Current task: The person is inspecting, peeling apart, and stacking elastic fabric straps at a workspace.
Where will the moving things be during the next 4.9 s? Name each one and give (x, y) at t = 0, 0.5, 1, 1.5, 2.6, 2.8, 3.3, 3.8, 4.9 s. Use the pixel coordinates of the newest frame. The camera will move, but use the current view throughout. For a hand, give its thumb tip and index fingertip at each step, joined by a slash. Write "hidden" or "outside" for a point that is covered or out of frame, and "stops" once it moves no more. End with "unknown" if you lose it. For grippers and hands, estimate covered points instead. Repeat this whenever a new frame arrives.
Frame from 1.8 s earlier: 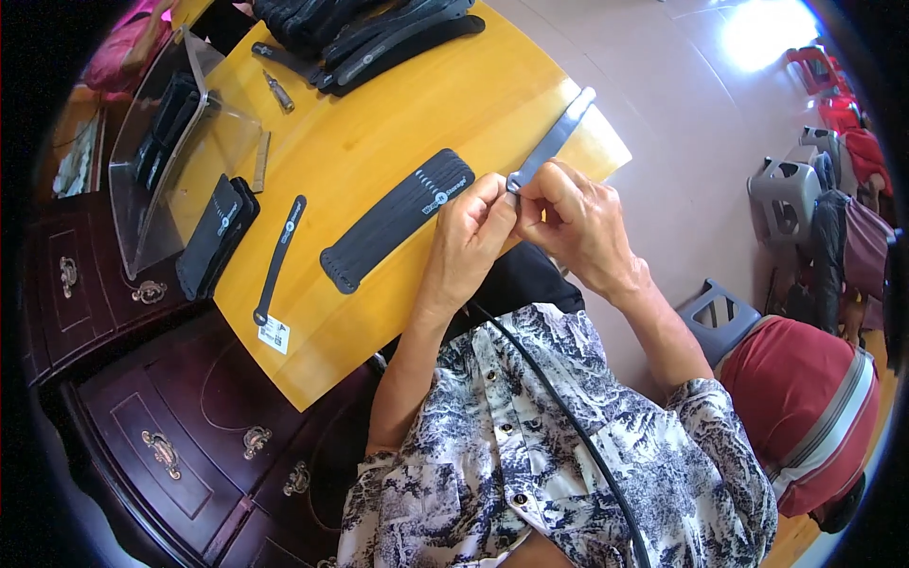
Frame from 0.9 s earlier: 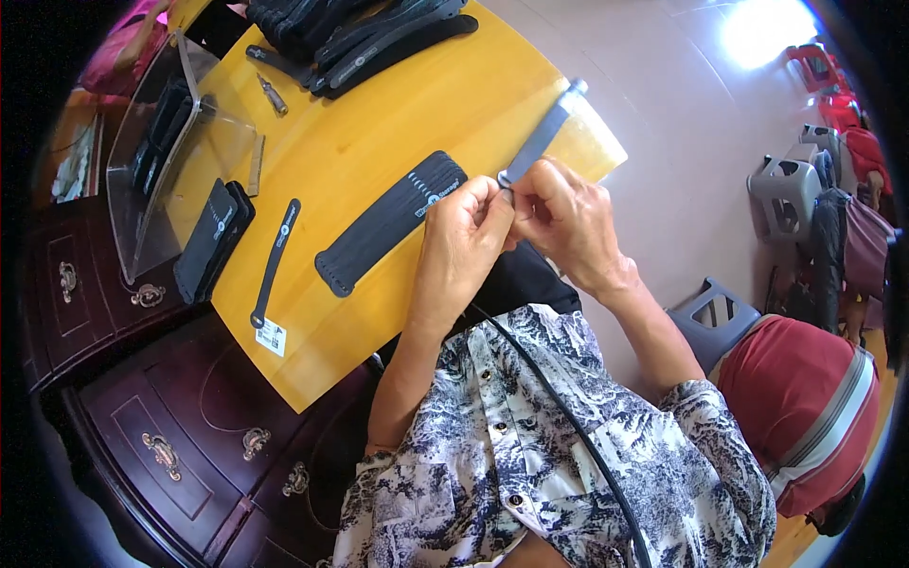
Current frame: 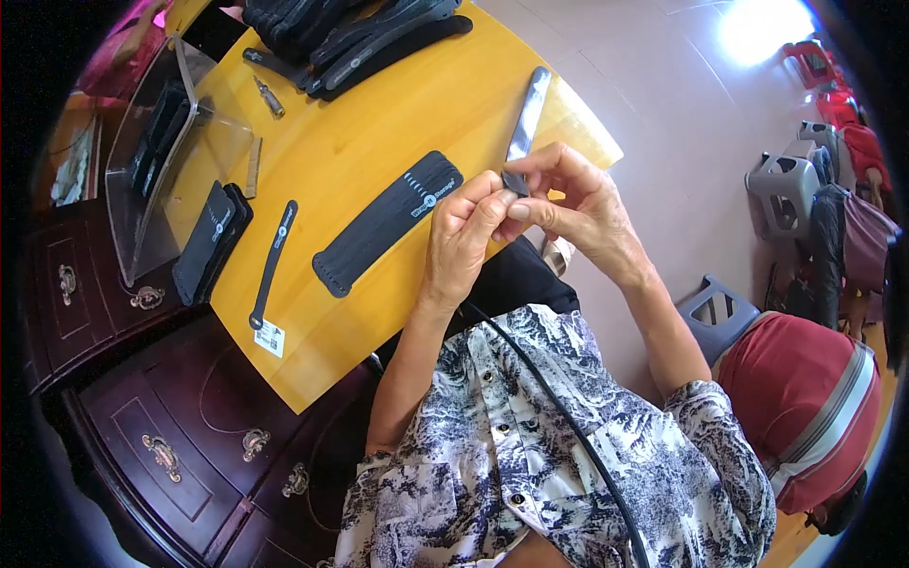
black strap with white logo: (525, 125) (541, 151) (499, 122) (556, 169) (371, 119) (367, 123) (364, 141) stops
black strap with white logo: (525, 125) (547, 151) (500, 129) (580, 113) (711, 149) (698, 186) (570, 263) (442, 302) (415, 278)
left hand: (504, 190)/(505, 220) (527, 213)/(522, 241) (535, 165)/(540, 156) (566, 189)/(565, 208) (350, 144)/(353, 150) (351, 151)/(344, 167) (338, 167)/(307, 178) (459, 297)/(454, 284) (358, 328)/(355, 312)
right hand: (515, 201)/(517, 177) (588, 100)/(579, 107) (547, 146)/(549, 141) (616, 42)/(609, 53) (788, 96)/(777, 93) (766, 125)/(756, 120) (617, 162)/(617, 166) (431, 303)/(437, 246) (497, 217)/(493, 215)

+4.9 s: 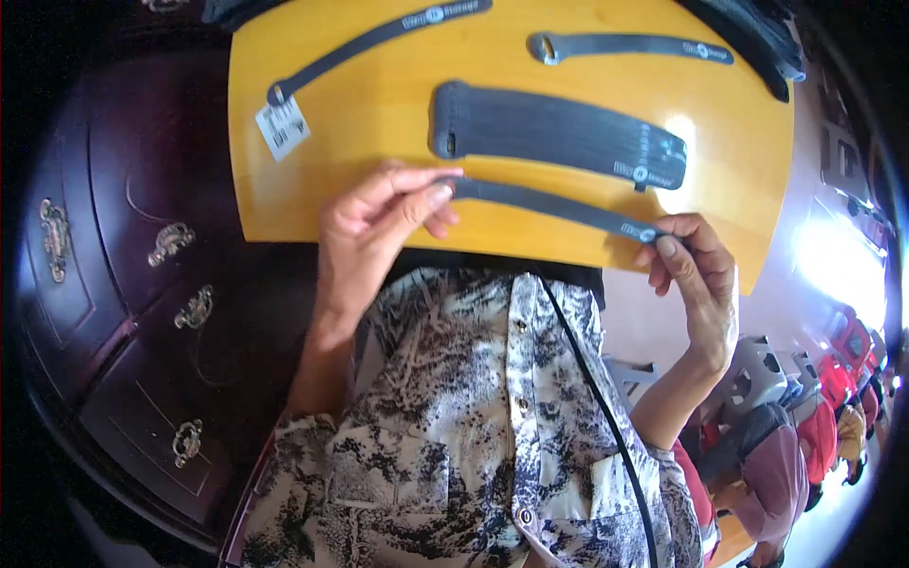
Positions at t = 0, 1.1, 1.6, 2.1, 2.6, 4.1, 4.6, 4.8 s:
black strap with white logo: (554, 206) (571, 209) (569, 189) (567, 184) (562, 182) (555, 189) stops
left hand: (439, 193)/(450, 173) (432, 197)/(427, 184) (441, 179)/(432, 169) (442, 173)/(432, 165) (443, 170)/(432, 159) unknown
right hand: (668, 239)/(656, 226) (699, 248)/(697, 250) (700, 228)/(697, 237) (696, 222)/(694, 228) (692, 216)/(693, 226) (677, 216)/(680, 227) (671, 208)/(684, 216) (671, 203)/(694, 214)

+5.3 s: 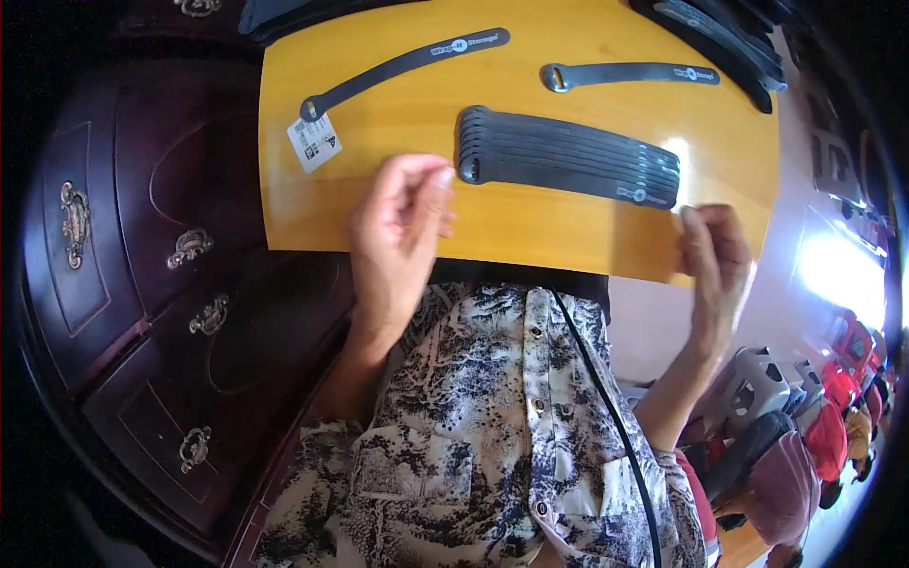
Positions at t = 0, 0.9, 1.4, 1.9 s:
black strap with white logo: (632, 71) (632, 71) (619, 92) (561, 234)
left hand: (452, 178)/(448, 173) (527, 128)/(529, 128) (552, 95)/(546, 70) (480, 221)/(485, 206)
right hand: (677, 209)/(678, 219) (695, 141)/(705, 137) (682, 112)/(689, 100) (648, 254)/(654, 251)

